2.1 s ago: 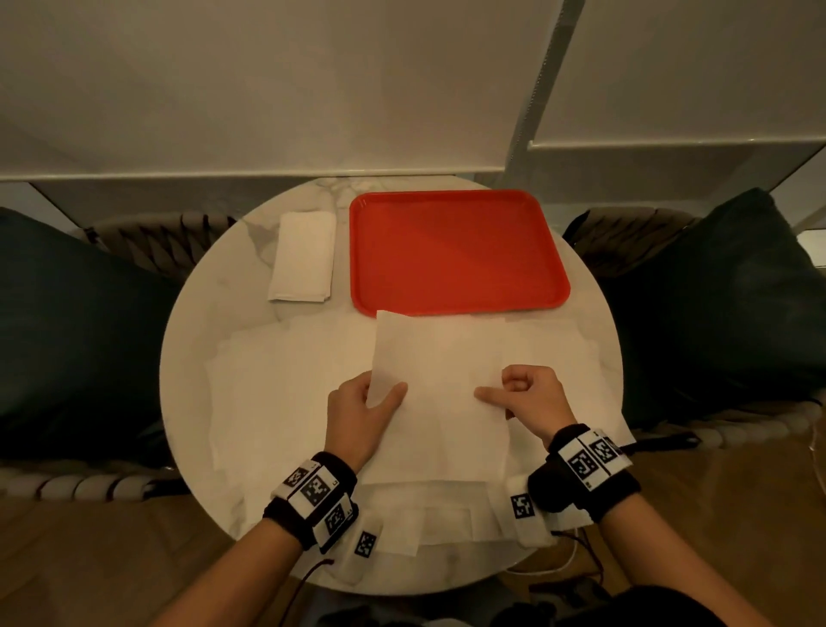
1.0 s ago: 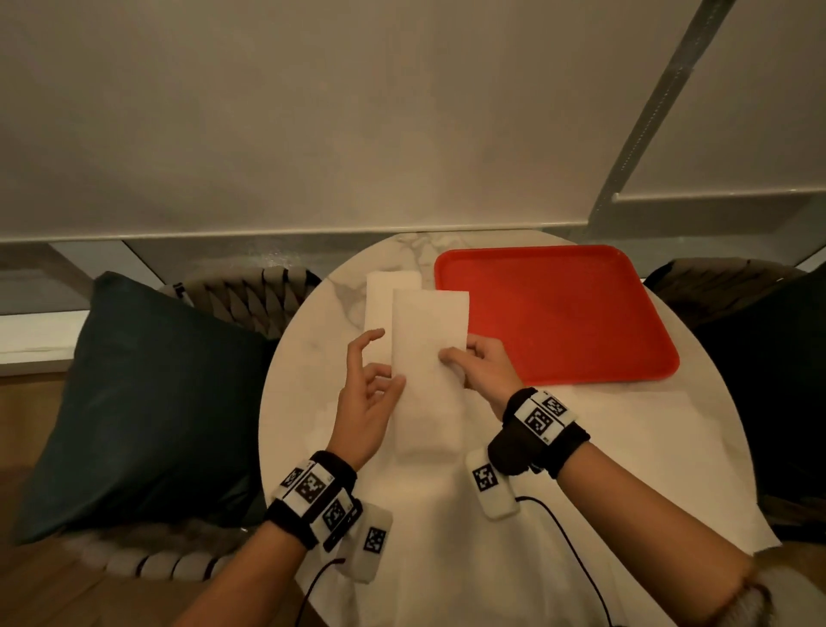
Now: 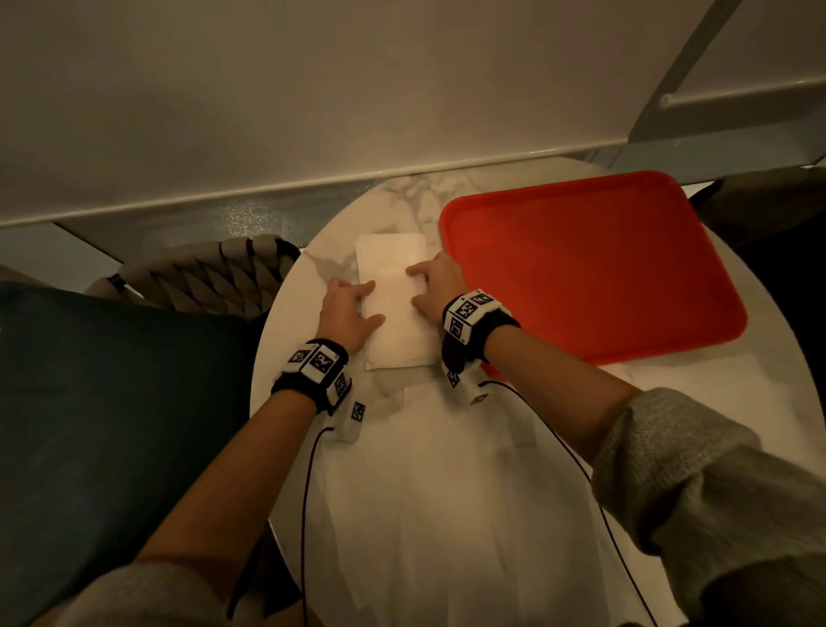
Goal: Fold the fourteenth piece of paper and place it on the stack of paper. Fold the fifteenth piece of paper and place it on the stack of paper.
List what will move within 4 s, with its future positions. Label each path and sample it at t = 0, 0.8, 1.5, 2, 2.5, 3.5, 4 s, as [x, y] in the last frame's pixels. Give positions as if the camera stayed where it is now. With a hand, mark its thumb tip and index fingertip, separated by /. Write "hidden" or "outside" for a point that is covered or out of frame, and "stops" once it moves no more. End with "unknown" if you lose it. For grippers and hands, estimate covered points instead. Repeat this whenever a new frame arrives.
white paper sheet: hidden [614, 456] [614, 456] [683, 457] [788, 563] [579, 487] [547, 456]
left hand: [383, 318]/[368, 283] [550, 503]/[516, 448] [595, 440]/[583, 446] [738, 510]/[720, 512] [597, 515]/[633, 500] [607, 493]/[600, 492] [500, 468]/[511, 469]
right hand: [416, 300]/[411, 270] [619, 498]/[615, 477] [626, 541]/[621, 499] [692, 497]/[715, 489] outside [600, 524]/[605, 508] [565, 450]/[554, 428]

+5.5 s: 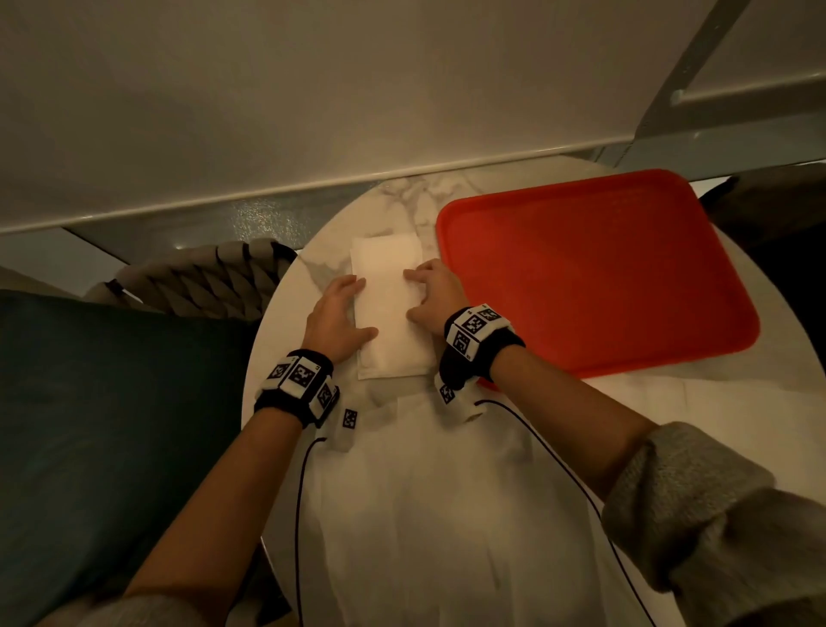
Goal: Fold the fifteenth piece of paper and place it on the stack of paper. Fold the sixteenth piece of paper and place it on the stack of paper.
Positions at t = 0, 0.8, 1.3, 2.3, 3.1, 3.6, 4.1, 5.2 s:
white paper sheet: hidden hidden [626, 488] [626, 488] [684, 579] [621, 528] [526, 491] [387, 291]
left hand: [376, 332]/[362, 283] [541, 509]/[536, 479] [597, 487]/[570, 448] [602, 496]/[585, 500] [695, 571]/[675, 524] [622, 544]/[610, 543] [518, 505]/[483, 490] [368, 318]/[355, 261]
right hand: [413, 310]/[409, 274] [627, 468]/[630, 431] [669, 571]/[682, 528] [676, 560]/[681, 526] [794, 614]/[661, 533] [660, 511]/[630, 501] [570, 487]/[562, 479] [408, 307]/[397, 263]

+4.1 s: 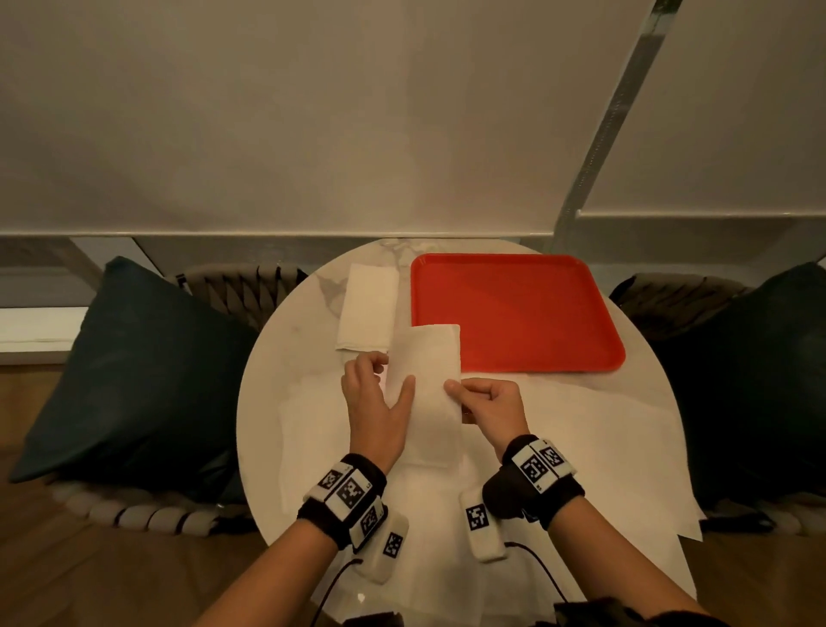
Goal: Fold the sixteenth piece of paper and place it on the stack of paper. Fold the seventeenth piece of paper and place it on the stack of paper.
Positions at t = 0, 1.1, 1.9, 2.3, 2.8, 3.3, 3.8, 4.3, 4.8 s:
white paper sheet: [425, 394] [369, 293] [371, 309] stops
white paper sheet: hidden hidden hidden hidden [578, 499] [580, 495] [626, 446] [610, 418] [556, 418]
left hand: [411, 376]/[391, 362] [351, 302]/[350, 266] [355, 315]/[349, 292] [423, 363]/[425, 358] [549, 480]/[532, 447] [550, 472]/[538, 459] [541, 430]/[537, 447] [541, 403]/[552, 433] [527, 430]/[512, 401]
right hand: [448, 383]/[448, 387] [378, 299]/[376, 271] [390, 317]/[398, 293] [502, 365]/[500, 349] [599, 496]/[596, 478] [573, 506]/[596, 481] [629, 415]/[623, 400] [643, 434]/[616, 407] [610, 438]/[616, 421]

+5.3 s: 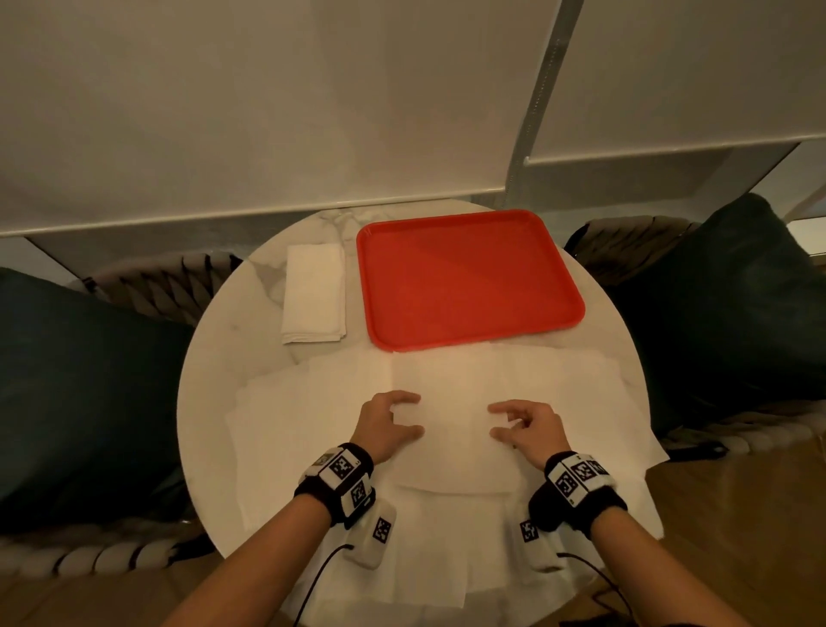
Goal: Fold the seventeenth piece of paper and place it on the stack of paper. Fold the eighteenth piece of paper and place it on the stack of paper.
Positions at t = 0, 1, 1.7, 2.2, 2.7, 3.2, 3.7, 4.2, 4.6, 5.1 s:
white paper sheet: [454, 420] [376, 380] [341, 342] [315, 337] [311, 285] stops
left hand: [424, 428]/[419, 399] [356, 377]/[328, 334] [299, 312]/[332, 337] [298, 315]/[288, 291] [300, 292]/[295, 264] [301, 301]/[294, 269] [375, 389]/[372, 365] [446, 465]/[454, 410] [458, 435]/[461, 420] [450, 409]/[456, 414]
right hand: [489, 432]/[488, 408] [380, 377]/[391, 358] [357, 314]/[360, 301] [330, 323]/[352, 275] [329, 279]/[325, 254] [327, 300]/[331, 266] [435, 346]/[435, 331] [490, 463]/[486, 427] [486, 463]/[485, 415] [483, 455]/[486, 408]

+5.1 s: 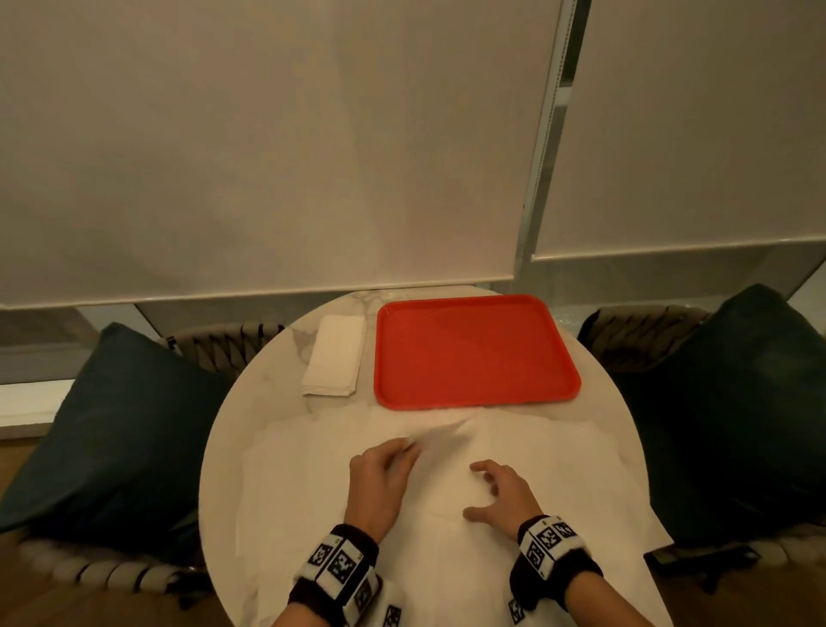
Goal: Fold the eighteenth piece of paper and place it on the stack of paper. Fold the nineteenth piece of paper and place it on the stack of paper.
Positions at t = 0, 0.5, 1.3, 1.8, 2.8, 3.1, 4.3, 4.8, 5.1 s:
white paper sheet: [439, 459] [372, 397] [380, 383] [376, 396] [324, 342] [328, 341] [334, 352] stops
left hand: [417, 446]/[423, 453] [313, 384]/[308, 370] [350, 402]/[361, 425] [345, 393]/[341, 380] [300, 355]/[292, 336] [306, 351]/[309, 339] [443, 540]/[442, 480] [445, 539]/[443, 479] [449, 531]/[445, 478]
right hand: [460, 511]/[470, 467] [417, 417]/[410, 422] [379, 353]/[378, 349] [399, 359]/[404, 348] [334, 331]/[342, 319] [341, 334]/[349, 305] [499, 549]/[527, 509] [546, 591]/[542, 520] [580, 560]/[569, 504]

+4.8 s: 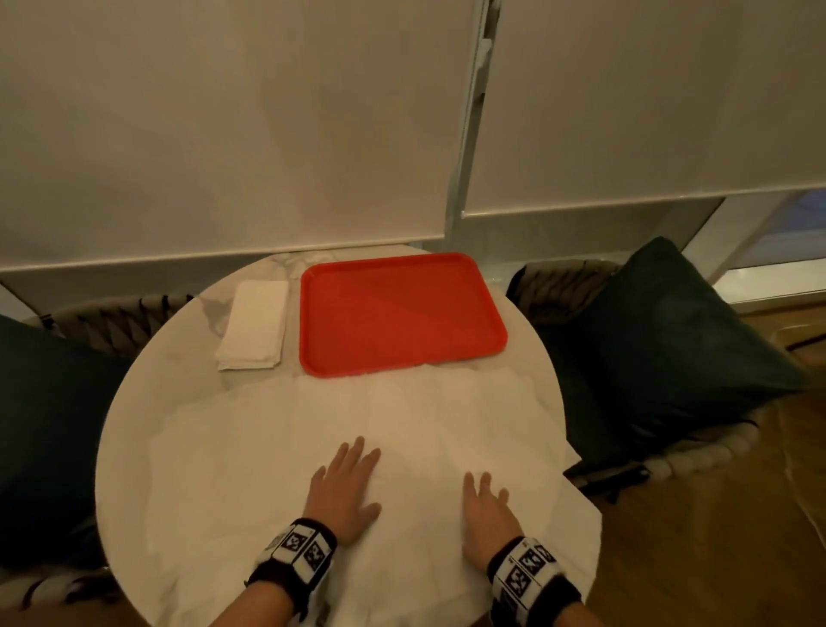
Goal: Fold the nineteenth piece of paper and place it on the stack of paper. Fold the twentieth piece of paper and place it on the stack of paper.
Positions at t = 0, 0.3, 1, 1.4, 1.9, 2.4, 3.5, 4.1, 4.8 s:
white paper sheet: [445, 485] [445, 485] [461, 415] [410, 386] [355, 386] [282, 367] [257, 325] stops
left hand: [380, 502]/[376, 444] [383, 493]/[378, 443] [383, 369]/[401, 350] [392, 387]/[379, 376] [335, 374]/[326, 363] [243, 364]/[248, 349] [241, 336]/[237, 307] [257, 376]/[256, 356] [270, 502]/[247, 453]
right hand: [476, 535]/[473, 471] [505, 504]/[496, 453] [472, 355]/[451, 313] [460, 349]/[458, 323] [369, 379]/[371, 356] [296, 357]/[294, 336] [274, 328]/[276, 310] [313, 345]/[320, 326] [359, 483]/[365, 441]

